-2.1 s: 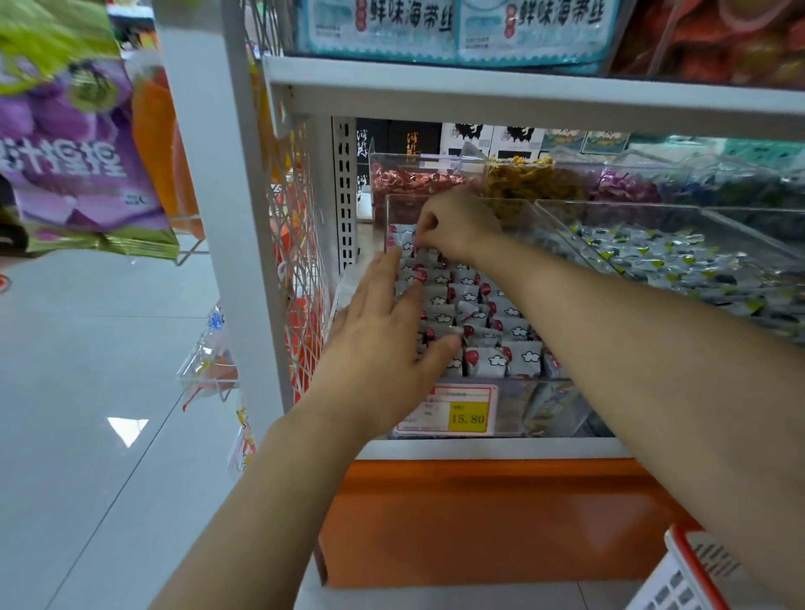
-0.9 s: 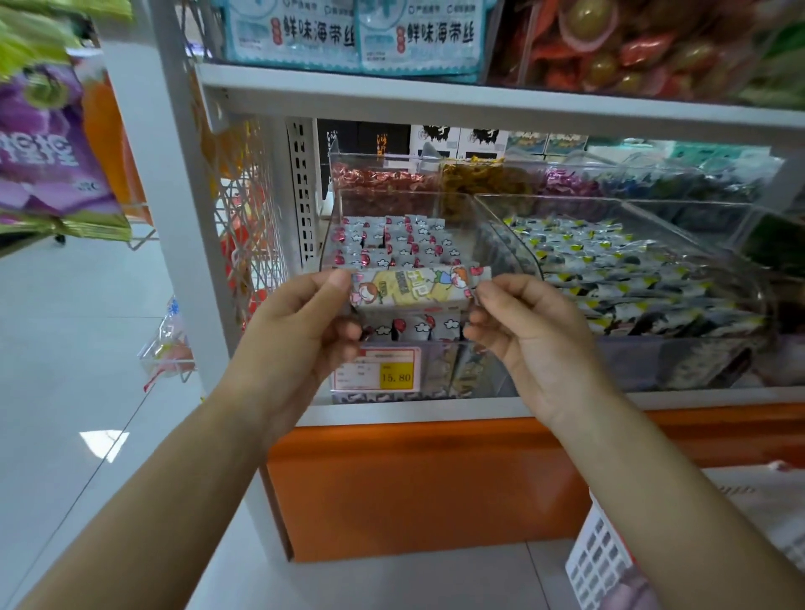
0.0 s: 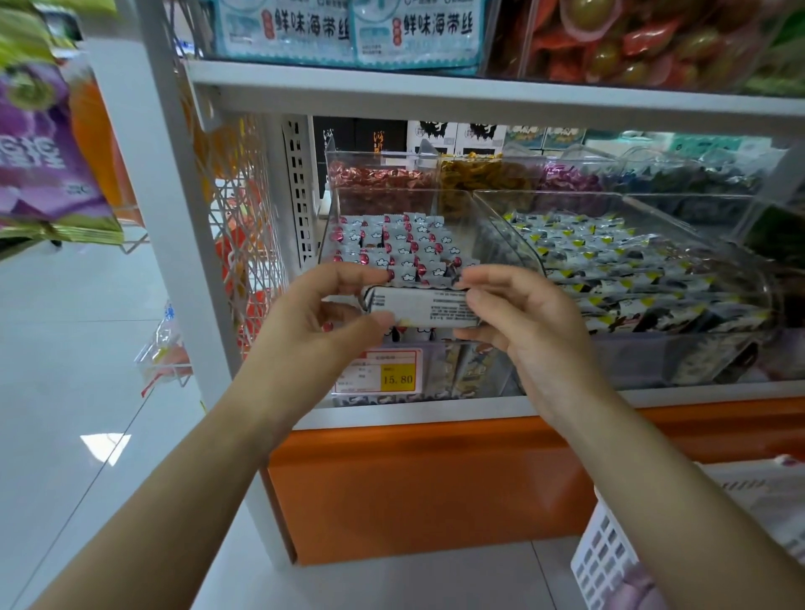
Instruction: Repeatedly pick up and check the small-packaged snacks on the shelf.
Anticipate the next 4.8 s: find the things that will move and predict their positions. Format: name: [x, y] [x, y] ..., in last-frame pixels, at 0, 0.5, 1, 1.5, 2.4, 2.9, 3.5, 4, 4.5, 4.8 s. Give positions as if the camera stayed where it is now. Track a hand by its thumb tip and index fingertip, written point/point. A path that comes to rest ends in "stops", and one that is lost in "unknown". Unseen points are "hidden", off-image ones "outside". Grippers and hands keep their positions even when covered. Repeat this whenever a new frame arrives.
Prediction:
small white and yellow cartoon snack packet: [419, 307] [432, 320] [412, 338] [421, 330] [405, 305] [435, 224] [373, 242] hidden hidden hidden
small white and yellow cartoon snack packet: hidden hidden hidden hidden hidden hidden hidden [374, 235] [388, 189] [430, 266]
left hand: [401, 310]/[398, 276] [408, 324]/[415, 292] [376, 308]/[382, 319] [399, 326]/[401, 310] [356, 272]/[367, 283] [379, 273]/[357, 215] [381, 292]/[364, 240] [383, 293]/[369, 250] [380, 286]/[362, 239] [387, 274]/[377, 255]
right hand: [465, 295]/[459, 278] [469, 286]/[470, 309] [451, 300]/[448, 314] [456, 293]/[451, 311] [447, 310]/[439, 266] [451, 211]/[461, 200] [364, 230]/[364, 235] [374, 225]/[375, 221] [419, 162]/[419, 164] [489, 247]/[480, 256]

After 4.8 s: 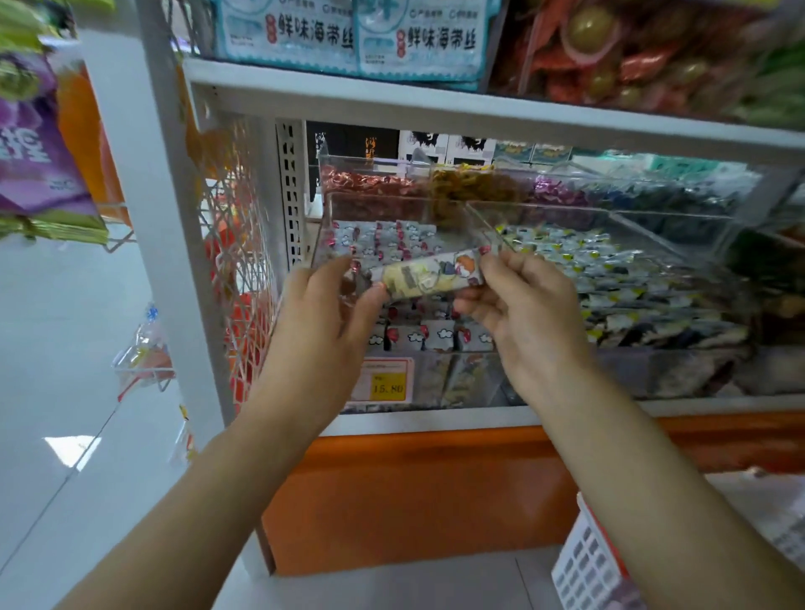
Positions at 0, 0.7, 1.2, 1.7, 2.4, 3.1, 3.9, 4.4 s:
small white and yellow cartoon snack packet: [424, 275] [430, 304] [432, 318] [447, 334] [431, 337] [432, 332] [426, 252] [374, 211]
left hand: [381, 283]/[371, 262] [356, 287]/[380, 324] [380, 311]/[397, 275] [397, 323]/[418, 301] [376, 299]/[392, 332] [388, 314]/[409, 278] [356, 247]/[339, 223] [373, 274]/[358, 236]
right hand: [483, 259]/[474, 267] [491, 302]/[485, 293] [473, 304]/[460, 286] [479, 304]/[475, 317] [463, 313]/[465, 326] [472, 316]/[463, 322] [455, 247]/[466, 232] [382, 181]/[387, 175]

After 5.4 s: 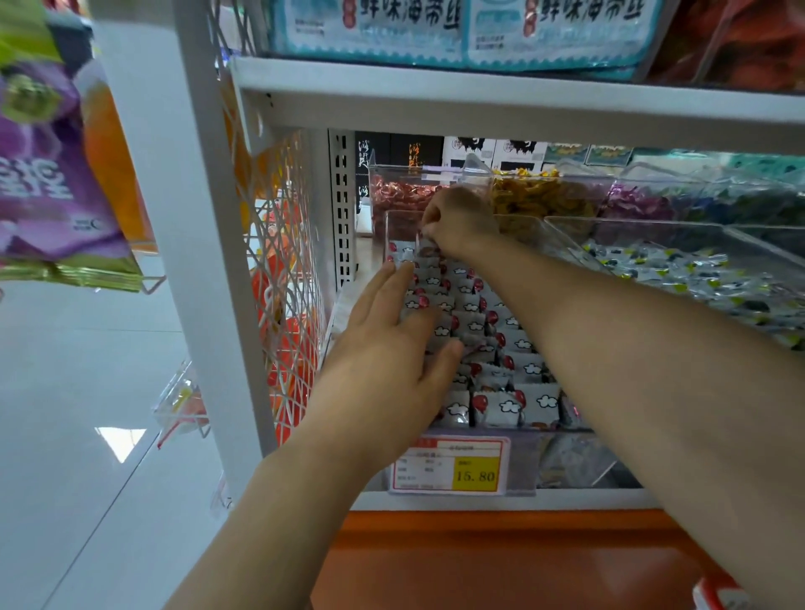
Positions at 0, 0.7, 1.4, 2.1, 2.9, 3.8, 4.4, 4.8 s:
small white and yellow cartoon snack packet: [429, 245] [549, 344] [539, 352] [543, 389] [535, 428] [540, 382] [500, 250] [521, 212]
left hand: [459, 330]/[445, 294] [487, 317]/[444, 268] [440, 348]/[469, 384] [489, 367]/[503, 341] [491, 383]/[477, 414] [485, 364]/[496, 333] [453, 313]/[435, 265] [479, 258]/[444, 263]
right hand: [422, 222]/[426, 223] [615, 319]/[612, 329] [618, 365]/[619, 340] [602, 363]/[581, 348] [592, 372]/[585, 383] [633, 343]/[582, 354] [534, 208]/[523, 238] [527, 211]/[530, 202]

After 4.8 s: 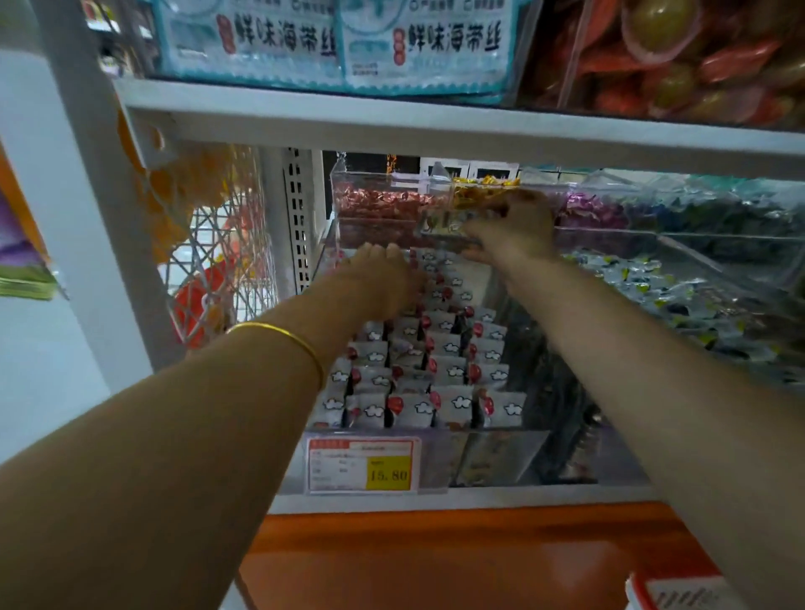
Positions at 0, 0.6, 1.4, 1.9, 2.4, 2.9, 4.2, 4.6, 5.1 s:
small white and yellow cartoon snack packet: [455, 220] [419, 218] [379, 254] hidden hidden hidden hidden hidden hidden
small white and yellow cartoon snack packet: hidden hidden hidden hidden [418, 406] [459, 360] [456, 410] [449, 440] [460, 437]
left hand: [418, 264]/[389, 269] [426, 270]/[384, 259] [422, 297]/[381, 258] [390, 356]/[382, 298] [378, 423]/[365, 347] [386, 371]/[388, 352] [409, 412]/[413, 366] [416, 412]/[393, 434] [423, 449]/[413, 421]
right hand: [460, 220]/[464, 211] [429, 214]/[448, 191] [390, 248]/[375, 236] [437, 338]/[418, 326] [411, 382]/[408, 382] [538, 319]/[531, 333] [501, 369]/[503, 381] [490, 377]/[494, 401] [492, 379]/[492, 410]

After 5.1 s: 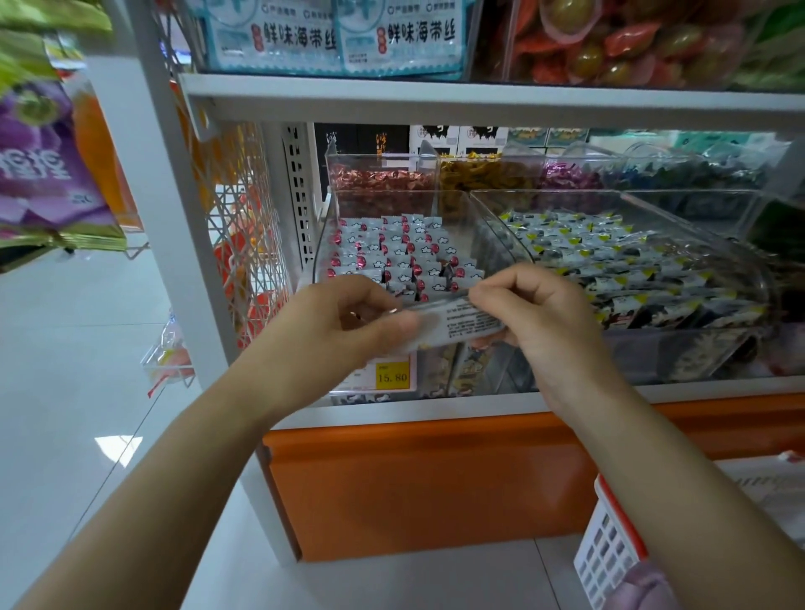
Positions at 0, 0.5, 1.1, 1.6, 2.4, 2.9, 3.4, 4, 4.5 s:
small white and yellow cartoon snack packet: [443, 323] [419, 294] [427, 293] hidden hidden hidden hidden hidden hidden
small white and yellow cartoon snack packet: hidden hidden hidden hidden [440, 267] [404, 268] [423, 282] [433, 311] [416, 323]
left hand: [415, 316]/[409, 316] [378, 279]/[395, 284] [375, 327]/[385, 294] [371, 315]/[380, 279] [385, 272]/[385, 262] [333, 258]/[347, 270] [387, 288]/[385, 255] [409, 305]/[402, 305] [383, 305]/[387, 328]
right hand: [466, 288]/[465, 306] [477, 293]/[449, 271] [435, 263]/[447, 239] [417, 258]/[398, 261] [499, 237]/[485, 248] [459, 288]/[449, 258] [465, 275]/[467, 260] [449, 271]/[450, 285] [439, 280]/[437, 295]

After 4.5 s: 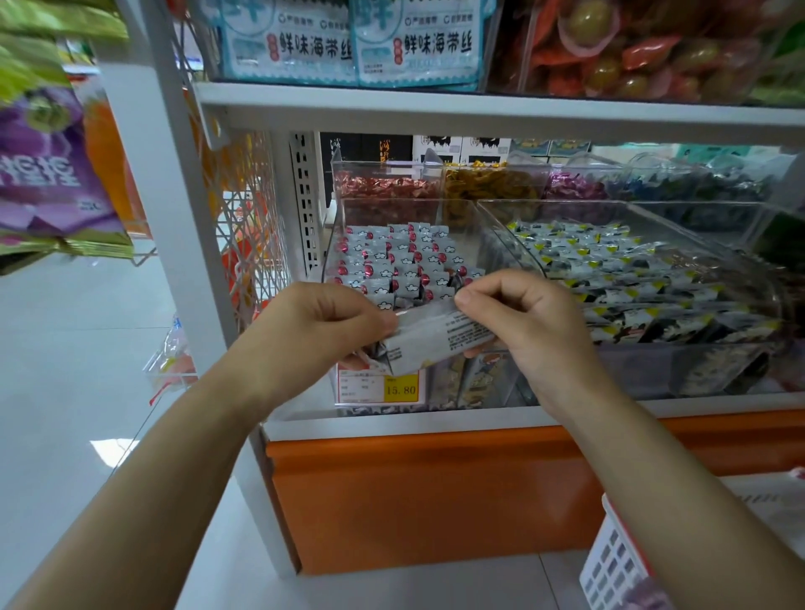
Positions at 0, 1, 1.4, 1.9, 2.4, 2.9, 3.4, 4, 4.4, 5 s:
small white and yellow cartoon snack packet: [428, 336] [430, 293] [456, 274] [425, 281] [407, 312] hidden hidden hidden hidden hidden
small white and yellow cartoon snack packet: hidden hidden hidden hidden hidden [411, 304] [435, 264] [428, 278] [423, 285] [434, 307]
left hand: [396, 318]/[398, 340] [379, 271]/[399, 261] [398, 329]/[405, 313] [389, 335]/[405, 320] [372, 318]/[387, 303] [365, 311]/[380, 294] [382, 273]/[384, 259] [370, 285]/[372, 280] [370, 276]/[369, 277] [403, 305]/[397, 285]
right hand: [451, 292]/[450, 307] [458, 284]/[452, 258] [457, 250]/[468, 238] [409, 251]/[426, 211] [394, 306]/[406, 317] [391, 283]/[400, 286] [496, 242]/[487, 248] [492, 258]/[487, 270] [469, 278]/[471, 257] [465, 269]/[466, 285]

